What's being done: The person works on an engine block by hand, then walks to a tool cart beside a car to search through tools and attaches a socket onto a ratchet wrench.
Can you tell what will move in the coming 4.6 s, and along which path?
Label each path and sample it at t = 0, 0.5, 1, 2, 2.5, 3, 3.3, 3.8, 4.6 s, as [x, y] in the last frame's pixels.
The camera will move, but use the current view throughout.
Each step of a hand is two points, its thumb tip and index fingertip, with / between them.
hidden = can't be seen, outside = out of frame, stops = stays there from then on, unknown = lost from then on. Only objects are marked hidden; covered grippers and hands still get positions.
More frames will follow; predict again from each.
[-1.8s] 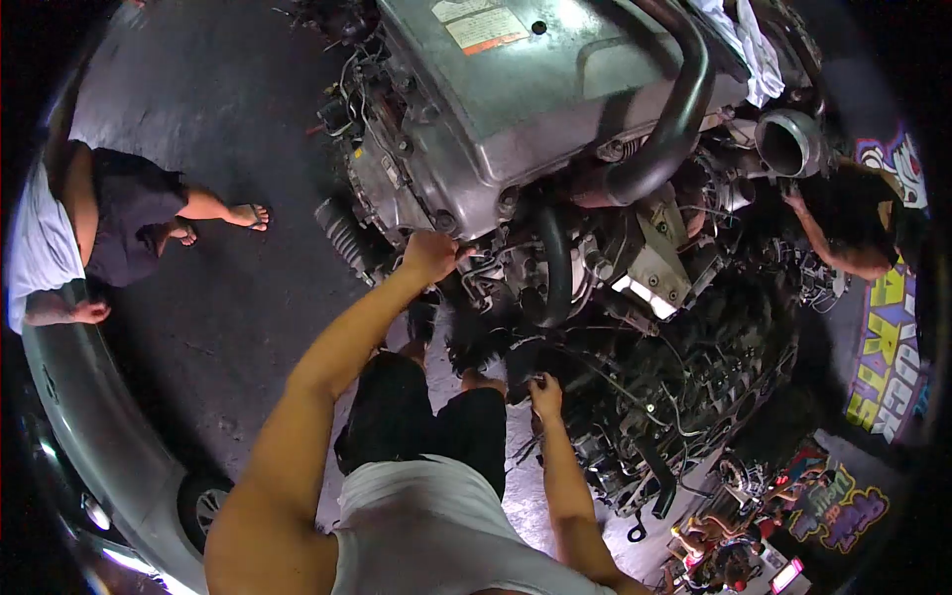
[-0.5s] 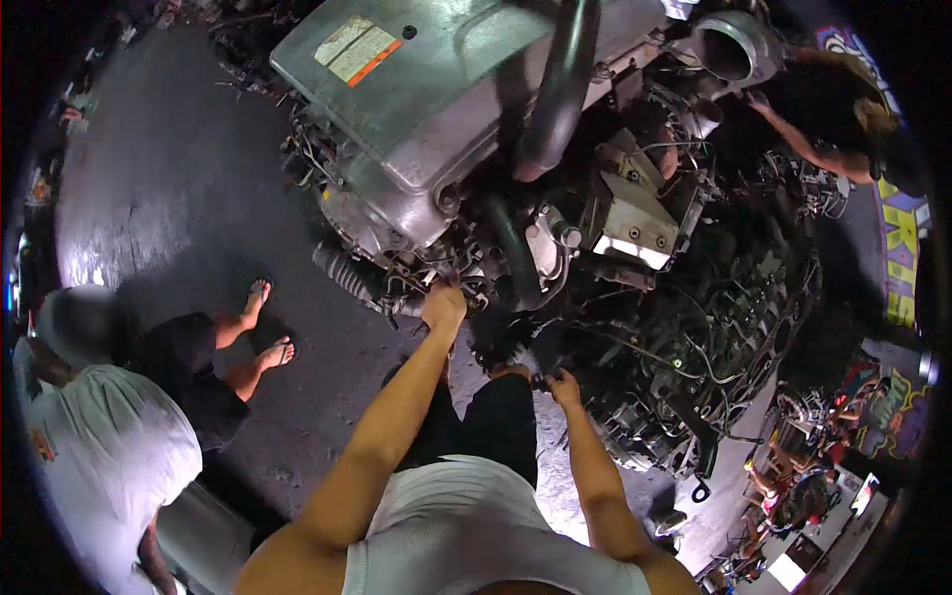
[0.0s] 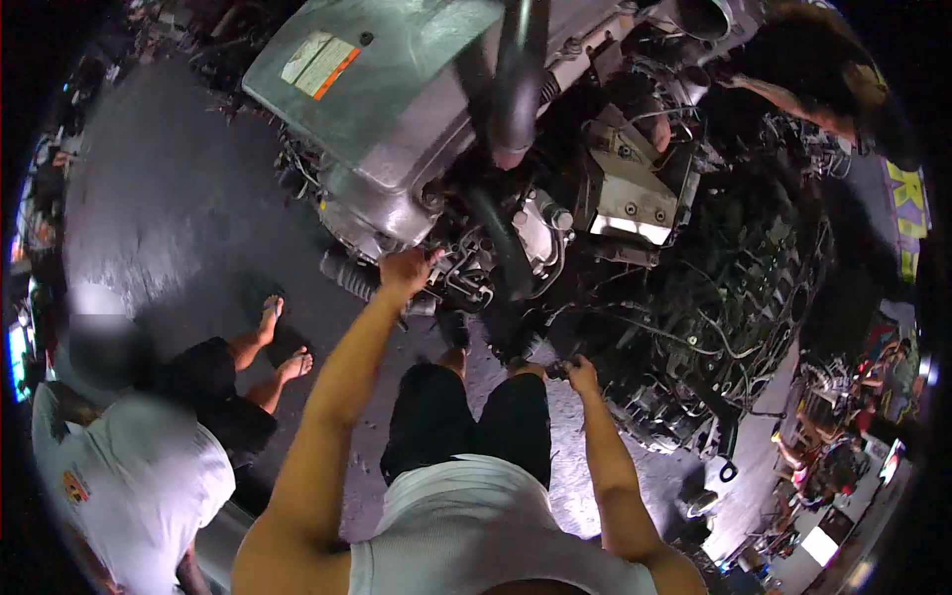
left hand: [440, 258]/[422, 261] [439, 250]/[418, 258] [429, 263]/[428, 251] [431, 244]/[413, 230] [422, 254]/[407, 230] [434, 249]/[424, 224] [440, 249]/[427, 237] [432, 260]/[421, 256] [443, 248]/[426, 220]
right hand: [564, 362]/[572, 355] [556, 366]/[561, 360] [569, 372]/[574, 370] [519, 235]/[523, 227] [533, 228]/[536, 209] [519, 231]/[518, 210] [510, 229]/[505, 209] [508, 212]/[493, 201] [518, 209]/[491, 205]

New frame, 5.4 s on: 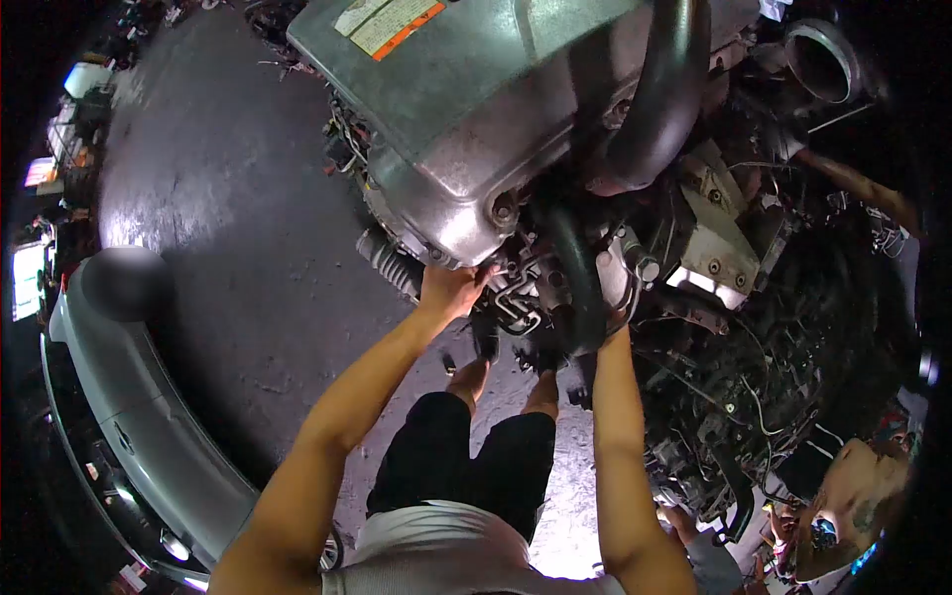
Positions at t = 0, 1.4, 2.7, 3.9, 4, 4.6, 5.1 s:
black-handled screwdriver: hidden outside [774, 132] [623, 416] [625, 416] [628, 410] [603, 397]
left hand: [494, 271]/[474, 264] [486, 282]/[486, 264] [489, 268]/[489, 258] [455, 252]/[449, 241] [443, 254]/[438, 243] [479, 292]/[469, 285] [487, 264]/[473, 259]
right hand: [608, 254]/[585, 237] [593, 263]/[582, 253] [836, 225]/[853, 218] [641, 446]/[654, 431] [641, 445]/[654, 429] [640, 441]/[655, 425] [617, 428]/[631, 415]

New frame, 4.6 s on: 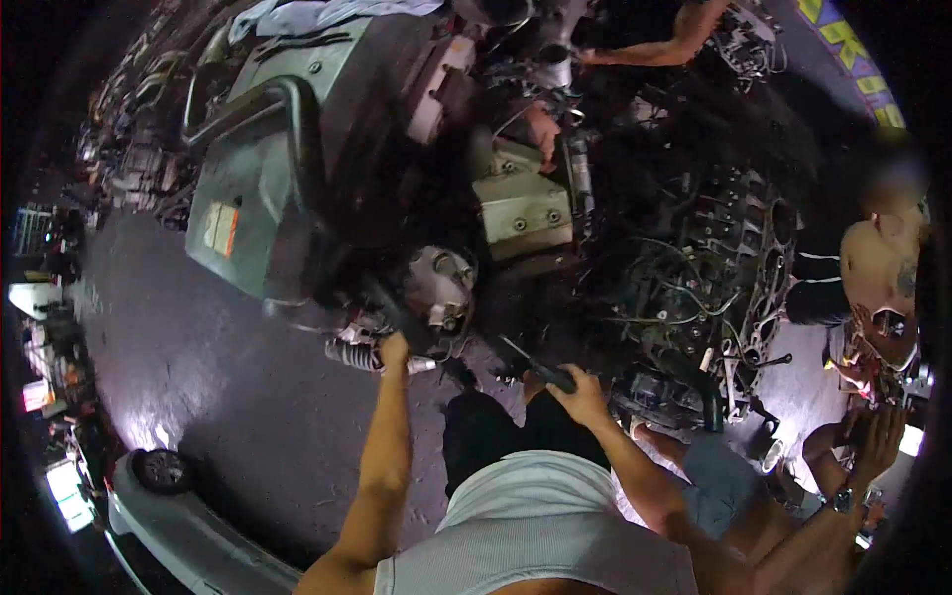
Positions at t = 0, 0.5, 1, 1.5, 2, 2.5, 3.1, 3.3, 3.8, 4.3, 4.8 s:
black-handled screwdriver: [543, 369] [524, 369] [506, 367] [463, 326] [461, 317] [460, 318] [453, 323] [455, 324] [454, 322] [449, 331] [495, 345]
left hand: [404, 342]/[399, 341] [384, 321]/[378, 322] [372, 308]/[376, 310] [368, 308]/[376, 309] [368, 311]/[376, 312] [363, 315]/[372, 315] [360, 316]/[370, 315] [360, 316]/[370, 315] [363, 321]/[371, 318] [357, 327]/[365, 329] [386, 321]/[385, 321]
right hand: [549, 387]/[560, 368] [532, 387]/[544, 371] [516, 383]/[524, 372] [474, 334]/[471, 333] [471, 329]/[471, 332] [467, 329]/[470, 328] [456, 329]/[458, 323] [458, 330]/[462, 324] [457, 330]/[457, 325] [465, 332]/[459, 326] [507, 338]/[498, 346]

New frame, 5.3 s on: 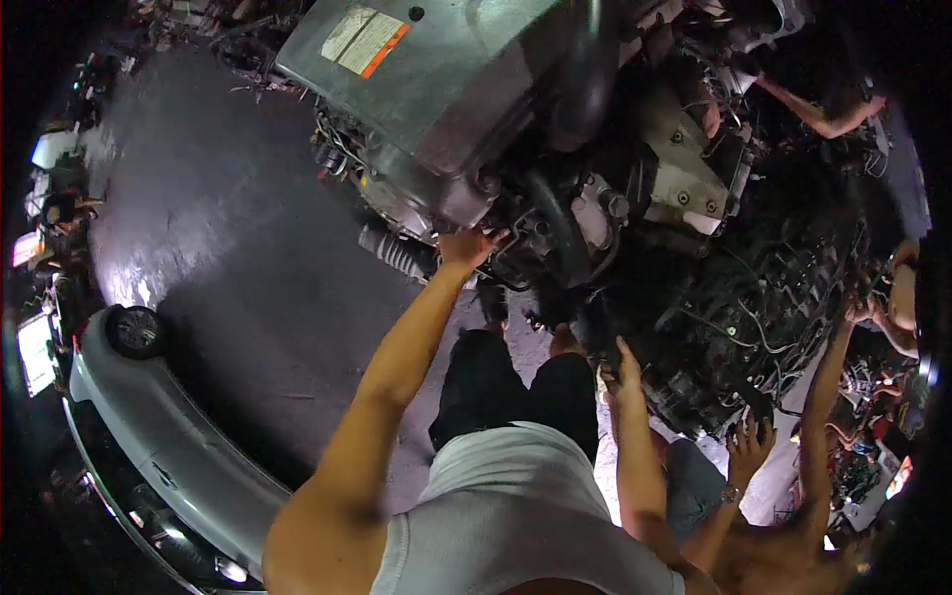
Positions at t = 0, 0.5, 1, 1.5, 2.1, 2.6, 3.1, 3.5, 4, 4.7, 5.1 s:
black-handled screwdriver: [607, 342] [608, 337] [614, 349] [625, 349] [508, 6] outside outside stops
left hand: [506, 237]/[481, 218] [512, 247]/[497, 248] [505, 230]/[484, 210] [500, 232]/[477, 225] [513, 240]/[509, 248] [484, 242]/[479, 239] [508, 229]/[490, 220] [502, 229]/[494, 236] [499, 231]/[474, 204] [500, 235]/[491, 247] [502, 225]/[473, 207]
right hand: [618, 338]/[611, 343] [615, 340]/[612, 339] [619, 357]/[622, 352] [629, 363]/[635, 356] [492, 57]/outside outside outside outside outside outside outside

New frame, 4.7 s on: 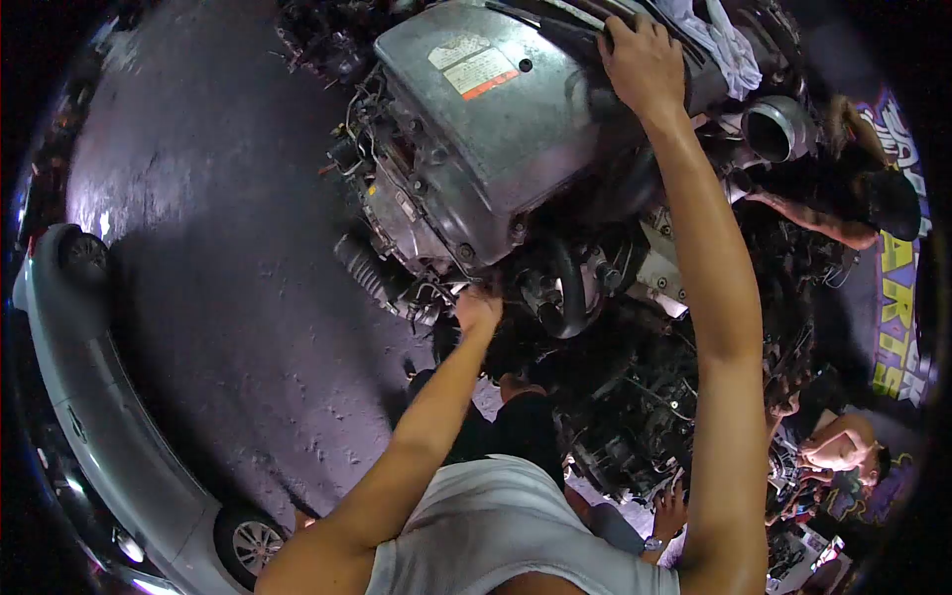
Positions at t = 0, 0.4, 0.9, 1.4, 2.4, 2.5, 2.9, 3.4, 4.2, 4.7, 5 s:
small silver combination wrench: hidden hidden hidden hidden hidden hidden hidden hidden [565, 303] [480, 313] [467, 302]
left hand: [501, 278]/[485, 287] [508, 270]/[483, 246] [496, 274]/[465, 247] [490, 279]/[468, 266] [485, 308]/[486, 314] [461, 304]/[453, 300] [485, 292]/[476, 271] [442, 269]/[436, 254] [511, 299]/[500, 274] [505, 306]/[493, 269] [497, 279]/[499, 265]
right hand: [603, 34]/[613, 22] [608, 32]/[621, 22] [613, 35]/[619, 31] [619, 49]/[620, 45] [592, 53]/[604, 15] [642, 74]/[667, 45] [570, 351]/[573, 346] [568, 269]/[572, 269] [560, 313]/[567, 309] [488, 320]/[490, 314] [464, 301]/[465, 292]

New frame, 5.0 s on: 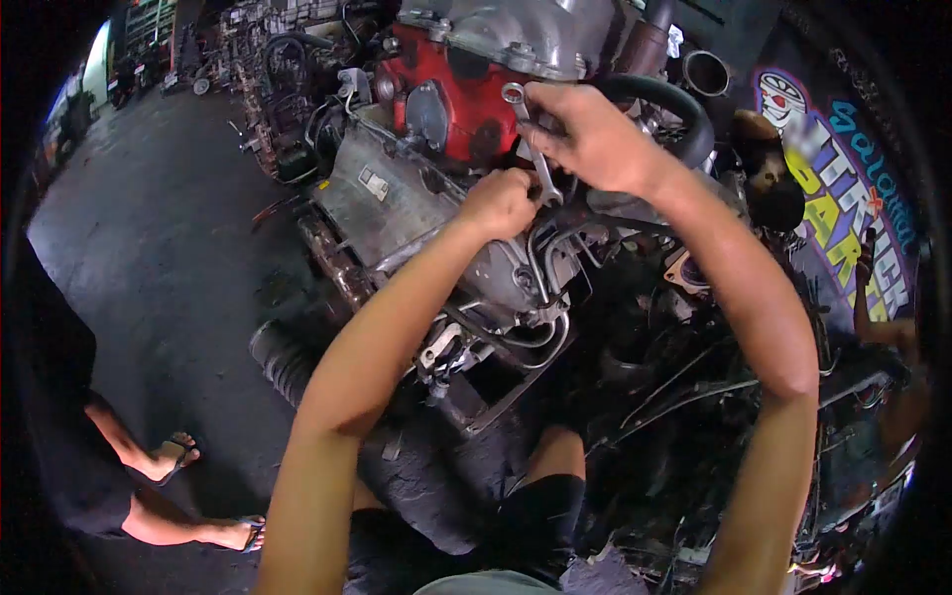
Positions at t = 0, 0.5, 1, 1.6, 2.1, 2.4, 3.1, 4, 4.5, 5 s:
small silver combination wrench: [531, 144] [471, 175] [664, 212] [808, 271] [859, 333] [840, 374] [829, 375] [839, 385] stops
left hand: [545, 199]/[538, 190] [517, 198]/[505, 185] [475, 224]/[458, 208] [818, 297]/[797, 307] [860, 342]/[854, 341] [840, 380]/[837, 382] [830, 382]/[826, 382] [848, 373]/[847, 369] [843, 382]/[842, 374] [837, 374]/[835, 369]
right hand: [530, 130]/[531, 105] [491, 186]/[487, 163] [561, 231]/[549, 160] [874, 464]/[869, 472] [837, 462]/[834, 472] stops

